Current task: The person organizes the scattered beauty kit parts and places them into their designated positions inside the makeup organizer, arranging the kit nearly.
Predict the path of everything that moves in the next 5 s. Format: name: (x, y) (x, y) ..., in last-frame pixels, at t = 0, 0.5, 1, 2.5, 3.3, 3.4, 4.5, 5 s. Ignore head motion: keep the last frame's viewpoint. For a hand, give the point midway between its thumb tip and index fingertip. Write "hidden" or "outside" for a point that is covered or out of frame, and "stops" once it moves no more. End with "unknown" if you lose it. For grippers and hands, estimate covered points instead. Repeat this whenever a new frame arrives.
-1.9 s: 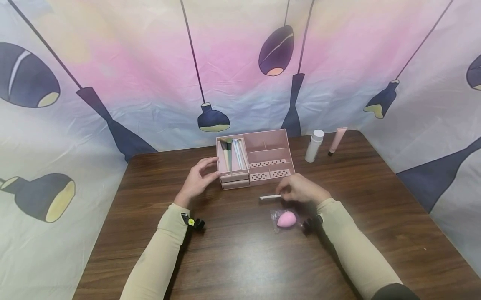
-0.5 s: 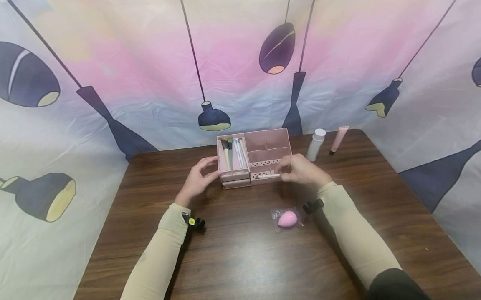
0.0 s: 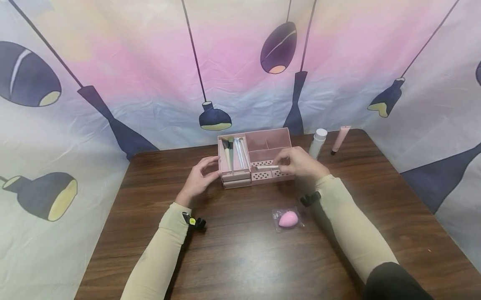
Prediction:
slim white cosmetic stick: (268, 167) (267, 159) (265, 156) hidden hidden hidden hidden hidden
right hand: (272, 167) (269, 159) (267, 156) (266, 153) (268, 156) (269, 157) (273, 178) (276, 185)

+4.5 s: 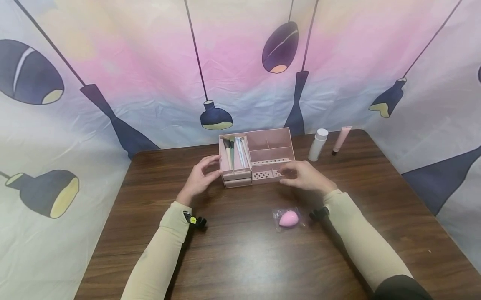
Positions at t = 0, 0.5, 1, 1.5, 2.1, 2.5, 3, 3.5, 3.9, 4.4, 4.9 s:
pink makeup sponge in clear wrapper: (289, 218) (289, 218) (289, 218) (289, 218) (288, 219) (288, 218) (287, 207) (283, 199) (279, 193) (274, 180) (271, 173)
right hand: (274, 177) (277, 185) (278, 192) (278, 202) (279, 215) (281, 217) (280, 207) (276, 199) (272, 191) (268, 179) (265, 172)

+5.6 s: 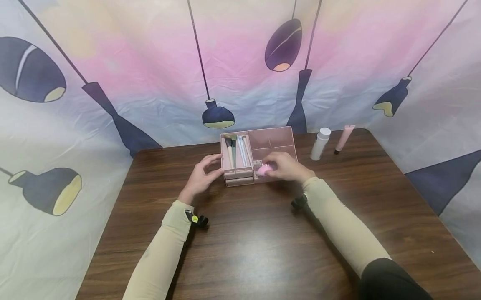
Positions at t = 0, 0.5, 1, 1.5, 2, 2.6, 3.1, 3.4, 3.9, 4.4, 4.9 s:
right hand: (258, 168) (257, 167) (255, 171) (255, 171) (258, 167) (265, 161) (274, 153) (279, 149) (288, 140) (297, 132) (313, 124)

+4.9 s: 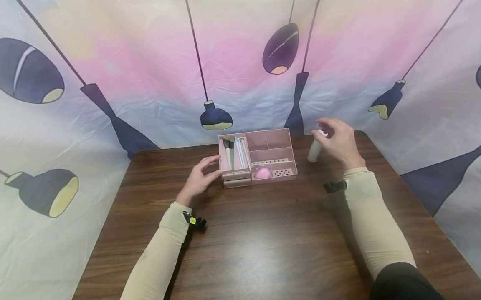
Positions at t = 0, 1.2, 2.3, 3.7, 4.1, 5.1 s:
pink cosmetic tube with dark cap: (341, 141) (341, 141) (341, 141) (341, 139) (345, 136) (344, 120)
right hand: (310, 126) (342, 121) (344, 127) (338, 134) (342, 131) (341, 112)

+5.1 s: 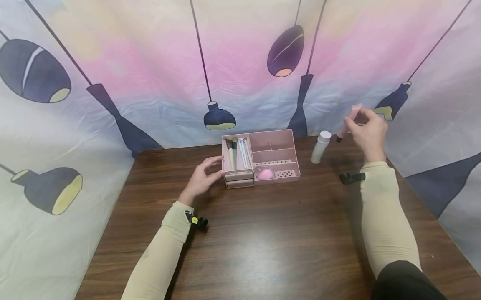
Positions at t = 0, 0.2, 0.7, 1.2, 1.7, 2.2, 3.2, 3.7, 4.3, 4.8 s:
pink cosmetic tube with dark cap: (348, 122) (344, 119) (325, 119) (308, 120) (296, 122) (285, 126) (273, 130) (269, 133) (261, 137) (260, 139)
right hand: (345, 113) (341, 109) (321, 109) (304, 113) (291, 115) (281, 117) (267, 123) (263, 126) (254, 133) (254, 135)

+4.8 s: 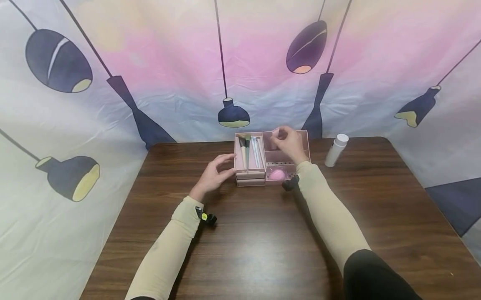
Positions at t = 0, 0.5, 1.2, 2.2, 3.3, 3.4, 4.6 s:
right hand: (268, 134) (269, 135) (271, 135) (285, 132) (311, 121) (315, 121) (336, 127)

